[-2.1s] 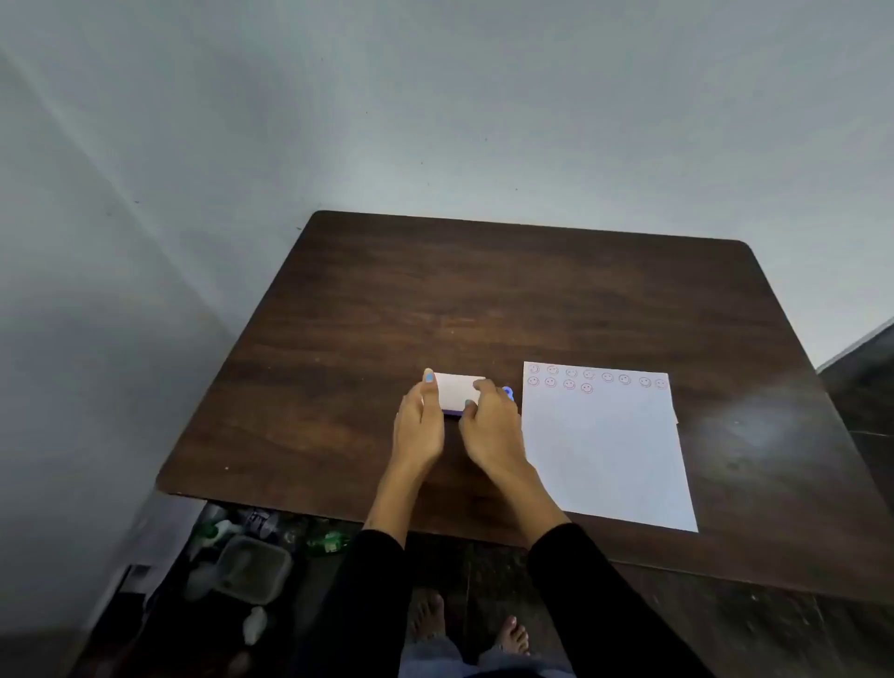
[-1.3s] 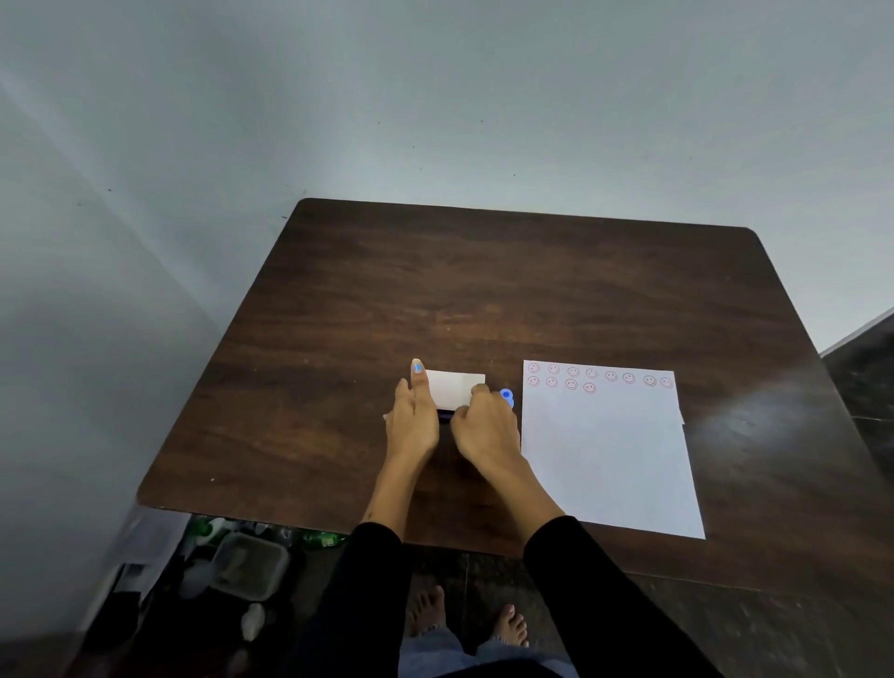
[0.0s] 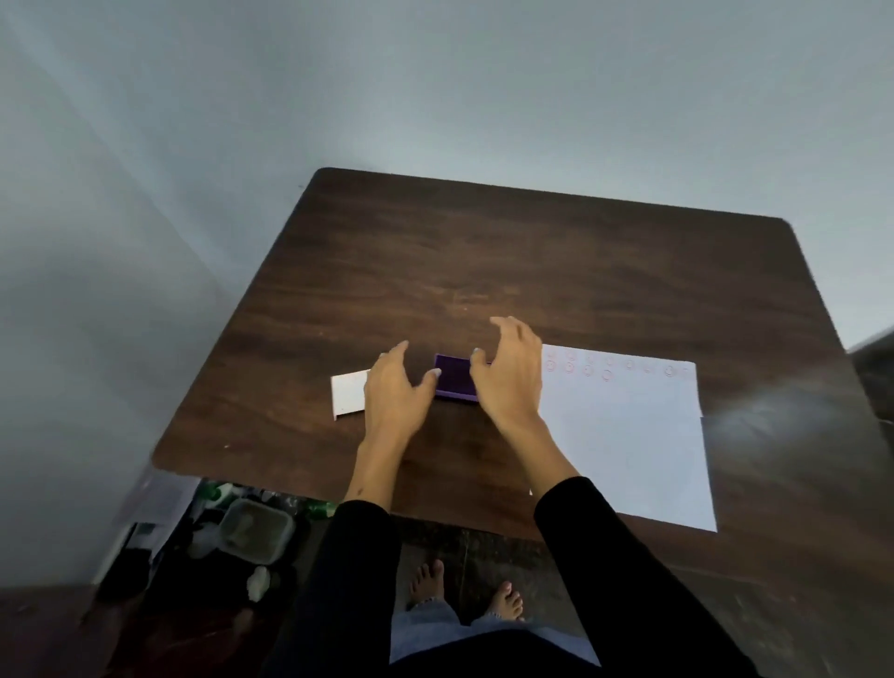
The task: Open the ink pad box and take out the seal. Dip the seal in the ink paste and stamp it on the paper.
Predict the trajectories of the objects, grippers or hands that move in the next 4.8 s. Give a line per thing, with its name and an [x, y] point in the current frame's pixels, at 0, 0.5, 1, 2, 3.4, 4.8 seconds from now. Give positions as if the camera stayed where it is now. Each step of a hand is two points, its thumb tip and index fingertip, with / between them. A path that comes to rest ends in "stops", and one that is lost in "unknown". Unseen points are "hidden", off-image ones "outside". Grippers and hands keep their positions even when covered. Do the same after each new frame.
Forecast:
small blue stamp: [523, 378] [523, 374] [516, 370] [549, 350] [483, 368] [474, 380]
round blue stamp cap: [517, 389] [516, 387] [510, 383] [530, 409] hidden [540, 431]
left hand: [434, 366]/[401, 340] [511, 399]/[496, 364] [514, 384]/[497, 368] [534, 412]/[524, 390] [478, 403]/[421, 357] [477, 403]/[427, 357]
right hand: [480, 348]/[493, 318] [519, 372]/[521, 365] [504, 363]/[517, 365] [553, 347]/[551, 337] [482, 372]/[485, 353] [470, 383]/[476, 373]

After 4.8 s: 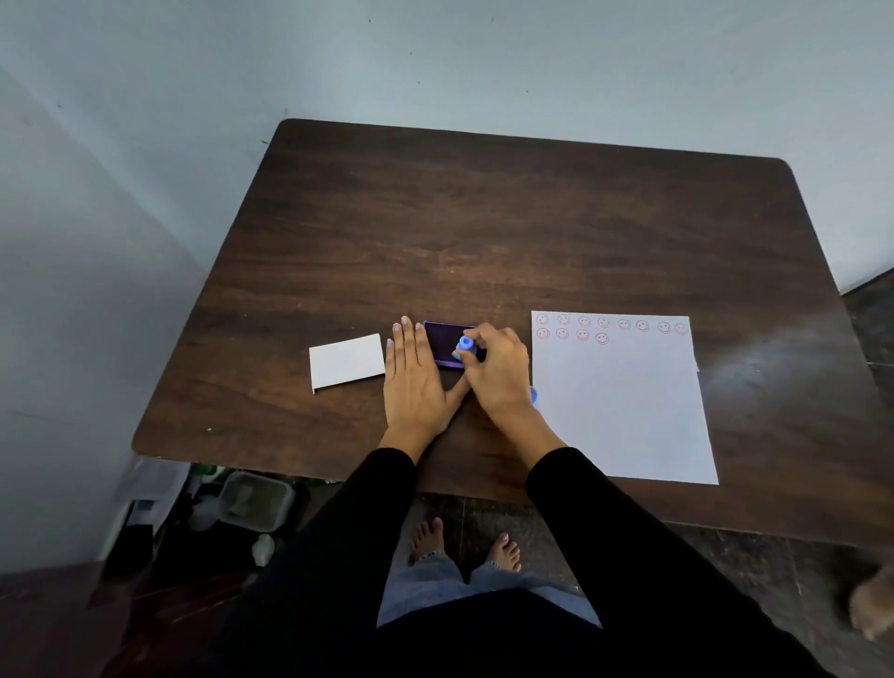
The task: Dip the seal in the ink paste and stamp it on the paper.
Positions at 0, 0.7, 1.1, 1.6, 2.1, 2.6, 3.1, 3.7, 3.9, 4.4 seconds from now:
small blue stamp: [464, 347] [465, 345] [470, 340] [644, 340] [661, 338] [653, 333] [627, 336] stops
left hand: [467, 370]/[414, 325] [466, 372]/[413, 326] [471, 370]/[412, 324] [542, 401]/[541, 379] [545, 381]/[538, 343] [542, 382]/[536, 341] stops
right hand: [460, 350]/[466, 339] [459, 350]/[466, 338] [460, 342]/[468, 334] [654, 336]/[651, 336] [670, 336]/[658, 335] [653, 328]/[659, 327] [618, 340]/[638, 328] [613, 339]/[631, 329] stops

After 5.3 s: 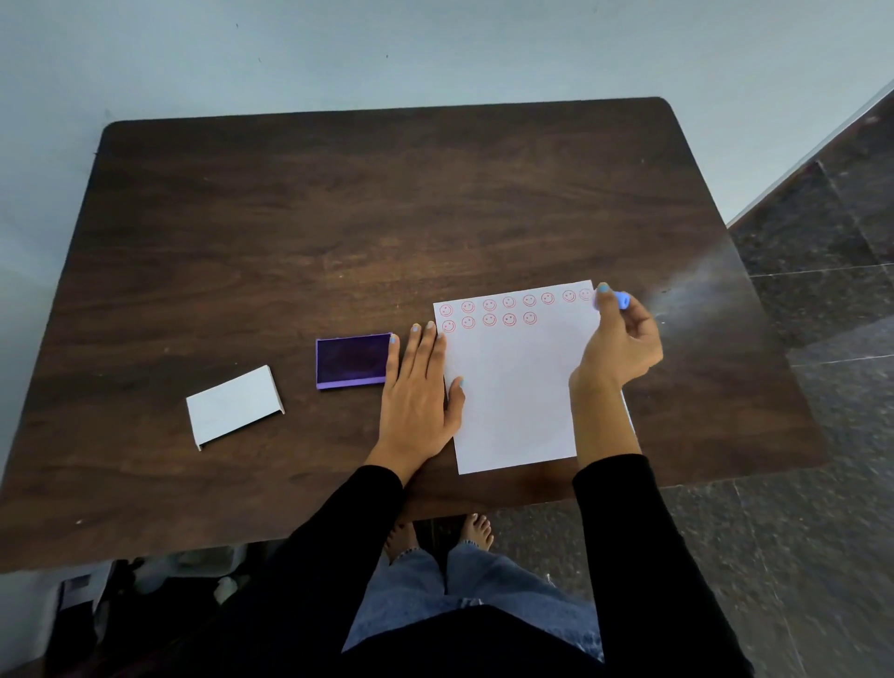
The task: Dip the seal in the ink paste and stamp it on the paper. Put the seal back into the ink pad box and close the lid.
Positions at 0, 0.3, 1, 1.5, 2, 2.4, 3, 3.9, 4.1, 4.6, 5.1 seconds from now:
small blue stamp: [617, 301] [595, 295] [573, 289] [489, 247] [375, 265] [377, 274] [379, 280] [419, 351] stops
round blue stamp cap: [433, 403] [433, 403] [414, 410] [359, 311] [342, 295] [351, 293] [360, 295] [415, 364] stops
left hand: [457, 375]/[440, 335] [434, 397]/[414, 356] [428, 401]/[415, 393] [385, 305]/[367, 282] [373, 286]/[346, 265] [377, 293]/[358, 273] [380, 299]/[367, 280] [320, 343]/[311, 323] [301, 347]/[288, 328] [142, 398]/[173, 398] [148, 430]/[176, 416]
right hand: [602, 288]/[613, 293] [581, 286]/[593, 289] [561, 280]/[572, 283] [477, 239]/[491, 238] [364, 268]/[375, 251] [366, 280]/[374, 257] [372, 281]/[379, 270] [419, 357]/[415, 341] [413, 363]/[411, 328] [273, 385]/[276, 358] [269, 417]/[267, 380]

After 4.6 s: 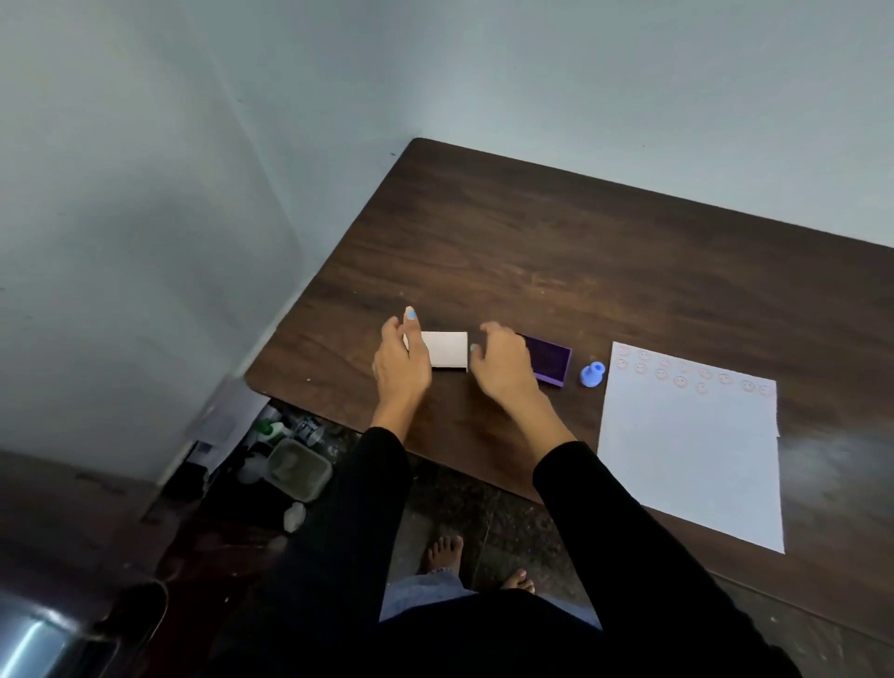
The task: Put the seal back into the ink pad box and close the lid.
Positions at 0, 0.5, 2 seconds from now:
white ink pad lid: [439, 350] [439, 348] [533, 356]
left hand: [408, 312]/[410, 324] [400, 334]/[404, 338] [511, 383]/[505, 343]
right hand: [478, 345]/[484, 328] [463, 368]/[468, 342] [535, 390]/[555, 372]

